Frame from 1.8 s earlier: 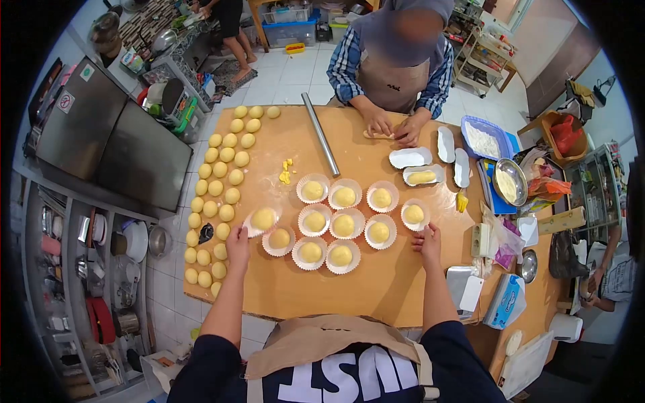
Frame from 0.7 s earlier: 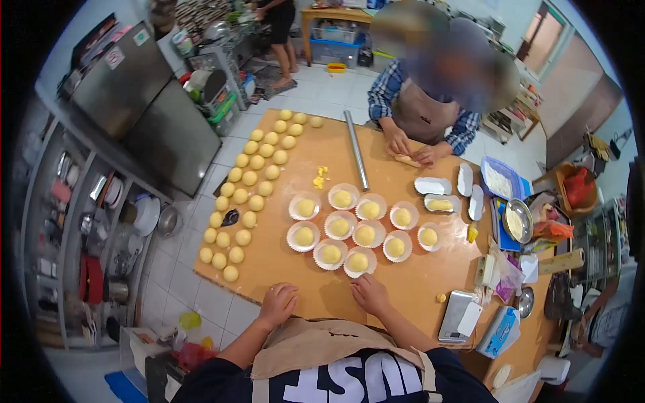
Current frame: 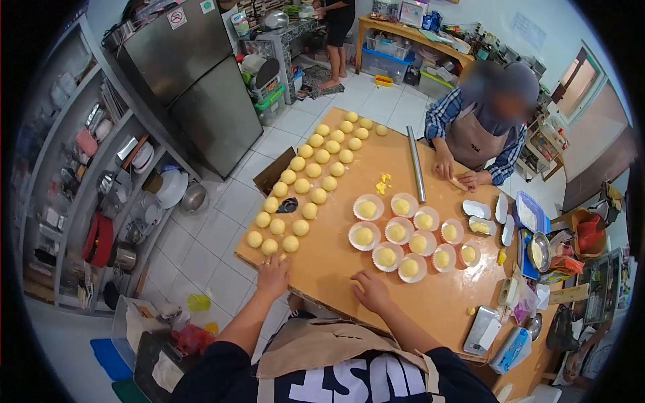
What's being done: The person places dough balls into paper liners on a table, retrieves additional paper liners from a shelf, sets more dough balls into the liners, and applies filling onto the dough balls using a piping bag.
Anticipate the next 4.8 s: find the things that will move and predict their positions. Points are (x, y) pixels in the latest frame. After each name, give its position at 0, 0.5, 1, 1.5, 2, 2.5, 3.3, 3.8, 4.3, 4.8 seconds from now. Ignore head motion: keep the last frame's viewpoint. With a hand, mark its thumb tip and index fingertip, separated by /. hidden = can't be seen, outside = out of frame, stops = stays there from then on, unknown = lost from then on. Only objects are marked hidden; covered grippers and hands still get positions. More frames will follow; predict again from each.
left hand: (288, 275)/(289, 259) (265, 283)/(268, 266) (262, 278)/(267, 263) (254, 277)/(258, 263) (273, 289)/(275, 275) (299, 304)/(300, 292) (302, 308)/(300, 296) (319, 297)/(320, 285) (314, 305)/(314, 293) (313, 306)/(312, 296)
right hand: (354, 288)/(354, 278) (289, 253)/(286, 238) (296, 252)/(298, 236) (395, 273)/(408, 267) (392, 262)/(403, 256) (377, 264)/(386, 258) (380, 231)/(390, 219) (421, 255)/(434, 241) (464, 253)/(474, 251) (434, 219)/(439, 217)

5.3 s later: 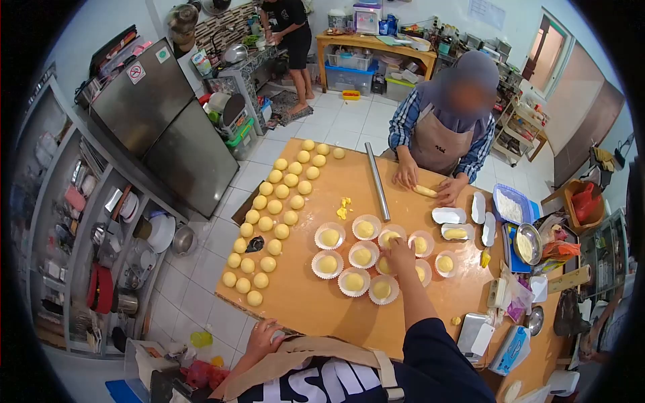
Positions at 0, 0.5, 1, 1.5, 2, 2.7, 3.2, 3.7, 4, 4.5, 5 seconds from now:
left hand: (282, 338)/(280, 328) (280, 337)/(278, 327) (262, 314)/(260, 294) (253, 310)/(258, 295) (249, 317)/(248, 298) (251, 354)/(242, 340) (237, 361)/(226, 348) (193, 369)/(183, 357) (178, 365)/(171, 353) (179, 366)/(171, 356) (201, 352)/(193, 338)
right hand: (384, 249)/(392, 241) (363, 240)/(369, 228) (354, 284)/(361, 271) (338, 319)/(347, 311) (310, 320)/(312, 311) (386, 297)/(398, 281) (385, 301)/(391, 285) (347, 296)/(349, 294) (350, 296)/(353, 294) (348, 290)/(366, 278) (348, 291)/(356, 281)

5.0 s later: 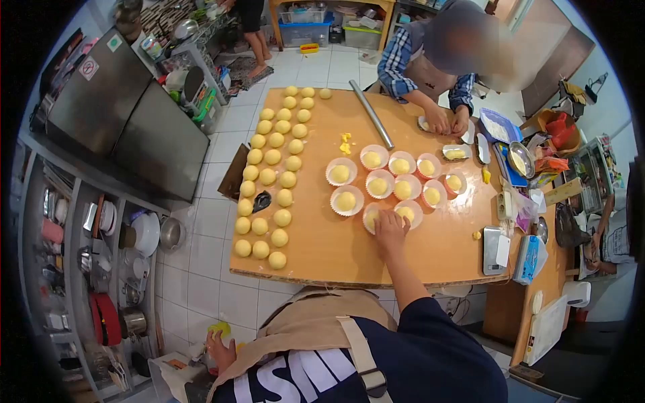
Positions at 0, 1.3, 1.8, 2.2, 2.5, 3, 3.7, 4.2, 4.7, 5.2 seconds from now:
left hand: (233, 344)/(220, 331) (230, 356)/(218, 351) (205, 362)/(196, 359) (196, 361)/(193, 363) (169, 342)/(167, 345) (68, 273)/(59, 270) (42, 234)/(41, 235) (45, 239)/(44, 240) (45, 233)/(37, 238) (49, 231)/(41, 236)
right hand: (377, 222)/(382, 211) (311, 206)/(313, 201) (189, 270)/(190, 262) (147, 256)/(147, 249) (108, 230)/(108, 225) (44, 227)/(40, 229) (44, 222)/(44, 221) (48, 224)/(46, 223) (44, 234)/(44, 232) (37, 228)/(37, 226)

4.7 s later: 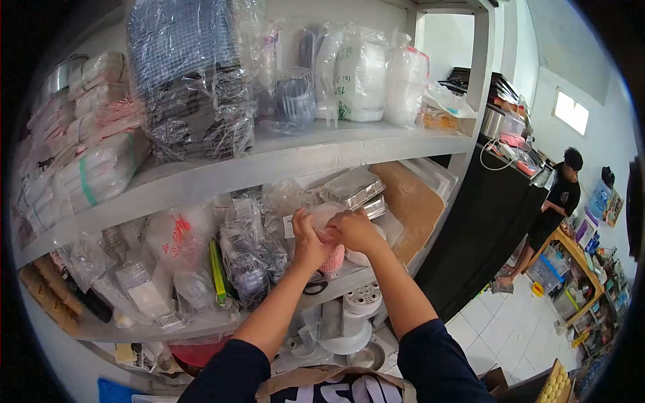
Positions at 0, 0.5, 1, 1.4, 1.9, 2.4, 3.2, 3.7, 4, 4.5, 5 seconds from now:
small stack of pink paper liners: (326, 219) (329, 218) (376, 256) (414, 358) outside hidden hidden hidden hidden hidden hidden
left hand: (337, 236)/(312, 211) (341, 242)/(305, 208) (342, 278)/(316, 242) (400, 342)/(420, 337) outside unknown
right hand: (332, 232)/(332, 229) (339, 207)/(340, 204) (385, 286)/(378, 282) (426, 377)/(438, 350) outside unknown

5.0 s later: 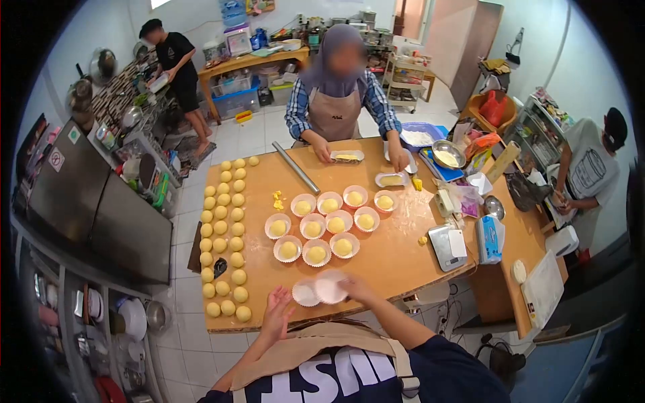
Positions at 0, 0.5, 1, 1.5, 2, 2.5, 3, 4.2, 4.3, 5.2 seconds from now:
small stack of pink paper liners: (332, 287) (394, 270) stops
yellow dough ball: (243, 313) (243, 313) (243, 313) (242, 311) (239, 311) (303, 293) (302, 292) (304, 294) (300, 293) (298, 289)
left hand: (286, 295)/(282, 287) (286, 305)/(281, 297) (236, 323)/(239, 318) (196, 331)/(199, 327) (195, 332)/(197, 329) (199, 327)/(202, 324) (197, 324)/(200, 320) (190, 325)/(192, 322) (192, 326)/(194, 323) (200, 326)/(202, 323)
right hand: (338, 283)/(335, 281) (391, 267)/(404, 252) (260, 303)/(251, 293) (245, 324)/(238, 314) (242, 320)/(238, 308) (306, 301)/(303, 287) (309, 282)/(311, 279) (299, 287)/(300, 288) (298, 284)/(299, 286) (312, 290)/(308, 285)

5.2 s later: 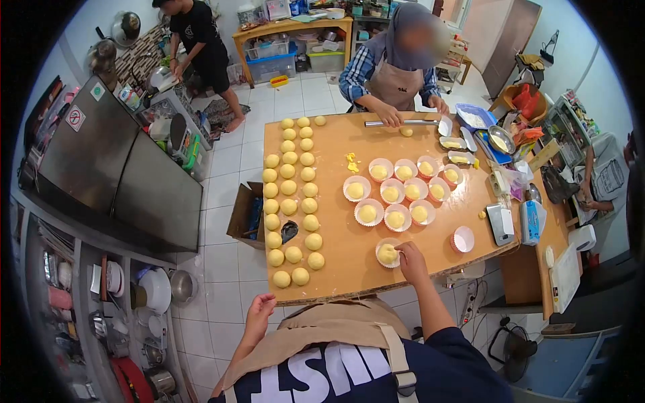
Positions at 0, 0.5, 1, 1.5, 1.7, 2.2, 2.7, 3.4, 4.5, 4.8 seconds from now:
left hand: (273, 300)/(272, 296) (360, 286)/(357, 264) (385, 280)/(389, 254) (386, 276)/(385, 256) (387, 274)/(386, 251) (388, 273)/(388, 251) (387, 274)/(389, 257) stops
right hand: (401, 255)/(398, 250) (395, 270)/(391, 258) (399, 269)/(392, 260) (401, 267)/(394, 258) (403, 264)/(397, 252) (402, 268)/(395, 256) (403, 266)/(396, 257) (399, 268)/(390, 251) (402, 268)/(394, 255) (406, 270)/(397, 261)

